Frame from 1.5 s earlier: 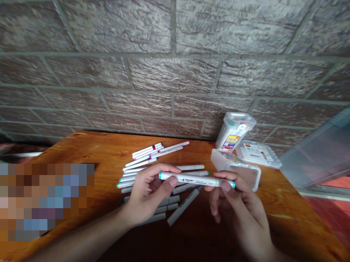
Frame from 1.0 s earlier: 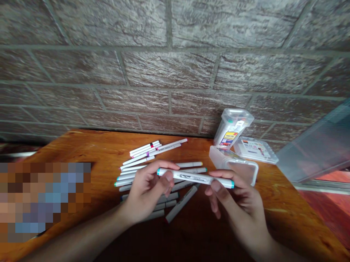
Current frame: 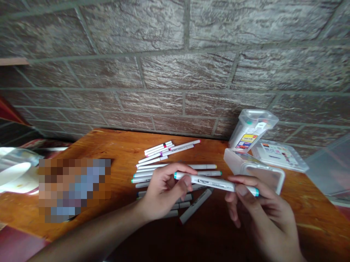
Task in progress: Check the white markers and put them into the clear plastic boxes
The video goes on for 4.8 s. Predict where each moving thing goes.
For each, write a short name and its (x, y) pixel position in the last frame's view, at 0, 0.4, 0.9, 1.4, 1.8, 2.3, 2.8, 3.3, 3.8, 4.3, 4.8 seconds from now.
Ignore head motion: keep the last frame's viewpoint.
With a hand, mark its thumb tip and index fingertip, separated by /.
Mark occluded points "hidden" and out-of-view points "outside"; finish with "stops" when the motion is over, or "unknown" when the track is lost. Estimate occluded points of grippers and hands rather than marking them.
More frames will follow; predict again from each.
left hand: (192, 176)/(197, 175) (196, 183)/(198, 175) (194, 182)/(198, 175) (192, 178)/(196, 175) (191, 176)/(196, 175) (192, 178)/(196, 175) (194, 175)/(198, 174) (195, 179)/(197, 177) (195, 176)/(197, 178) stops
right hand: (237, 185)/(229, 180) (237, 182)/(229, 177) (238, 186)/(229, 180) (229, 187)/(227, 181) (232, 186)/(228, 181) (234, 187)/(228, 181) stops

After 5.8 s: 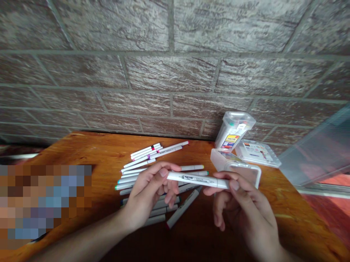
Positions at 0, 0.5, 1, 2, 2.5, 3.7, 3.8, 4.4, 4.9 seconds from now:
left hand: (169, 169)/(181, 170) (165, 169)/(180, 171) (163, 169)/(181, 172) (178, 177)/(182, 174) (178, 178)/(181, 175) (172, 178)/(181, 176) (171, 179)/(180, 176) (170, 181)/(180, 177) (168, 187)/(179, 180)
right hand: (230, 179)/(217, 174) (234, 179)/(217, 176) (236, 178)/(218, 175) (218, 182)/(217, 177) (219, 182)/(216, 178) (228, 191)/(221, 183) (228, 190)/(221, 182) (231, 192)/(222, 183) (231, 191)/(223, 184)

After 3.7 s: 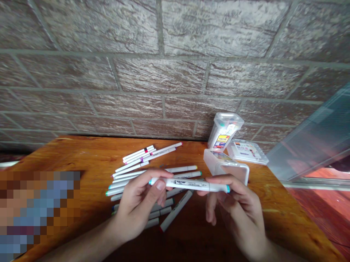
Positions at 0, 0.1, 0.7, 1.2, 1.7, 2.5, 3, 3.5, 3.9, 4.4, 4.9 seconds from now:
left hand: (163, 181)/(172, 178) (163, 182)/(172, 178) (161, 184)/(171, 179) (160, 190)/(171, 182) (160, 187)/(170, 180) stops
right hand: (217, 190)/(211, 182) (217, 190)/(211, 182) (220, 191)/(212, 183) (220, 190)/(212, 183) (221, 192)/(212, 184) (219, 192)/(212, 184) (220, 191)/(212, 183) (220, 192)/(212, 183) (221, 193)/(211, 182) (220, 193)/(211, 183) (222, 197)/(212, 183)

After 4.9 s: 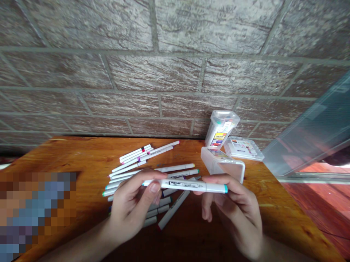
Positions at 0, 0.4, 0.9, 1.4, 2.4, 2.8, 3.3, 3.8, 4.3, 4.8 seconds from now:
right hand: (218, 194)/(208, 181) (217, 191)/(207, 180) (217, 190)/(207, 181) (218, 191)/(207, 181) (217, 191)/(206, 180) (217, 191)/(206, 180) (217, 192)/(206, 180) (211, 194)/(205, 181) (220, 184)/(204, 180) (215, 192)/(203, 183)

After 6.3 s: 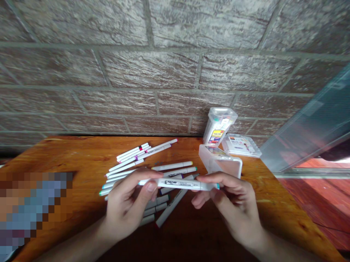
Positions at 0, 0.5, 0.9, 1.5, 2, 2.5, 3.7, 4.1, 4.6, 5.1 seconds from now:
left hand: (153, 184)/(162, 176) (152, 182)/(161, 175) (151, 184)/(160, 177) (151, 184)/(161, 176) (151, 182)/(160, 176) (151, 179)/(160, 174) (152, 179)/(164, 175) (145, 175)/(161, 172) (144, 174)/(161, 172) (144, 172)/(161, 172)
right hand: (206, 187)/(198, 180) (210, 189)/(199, 180) (200, 194)/(198, 183) (199, 196)/(198, 183) (198, 196)/(196, 183) (192, 196)/(196, 182) (205, 178)/(199, 176) (216, 173)/(201, 171) (218, 171)/(202, 171) (219, 171)/(202, 170)

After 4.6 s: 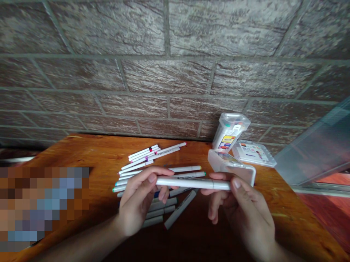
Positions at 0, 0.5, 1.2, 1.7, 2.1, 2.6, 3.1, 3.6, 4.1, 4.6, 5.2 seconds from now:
left hand: (158, 174)/(173, 174) (157, 173)/(173, 173) (166, 175)/(174, 176) (177, 182)/(176, 178) (178, 181)/(178, 179) (171, 178)/(177, 175) (176, 181)/(177, 177) (170, 177)/(177, 174) (168, 176)/(176, 172) (161, 176)/(175, 173) (160, 179)/(175, 175)
right hand: (232, 178)/(215, 176) (232, 177)/(215, 175) (218, 183)/(211, 177) (209, 186)/(209, 181) (210, 186)/(209, 183) (212, 182)/(208, 179) (210, 182)/(206, 178) (213, 180)/(207, 177) (216, 179)/(209, 177) (218, 183)/(209, 179) (218, 189)/(209, 184)

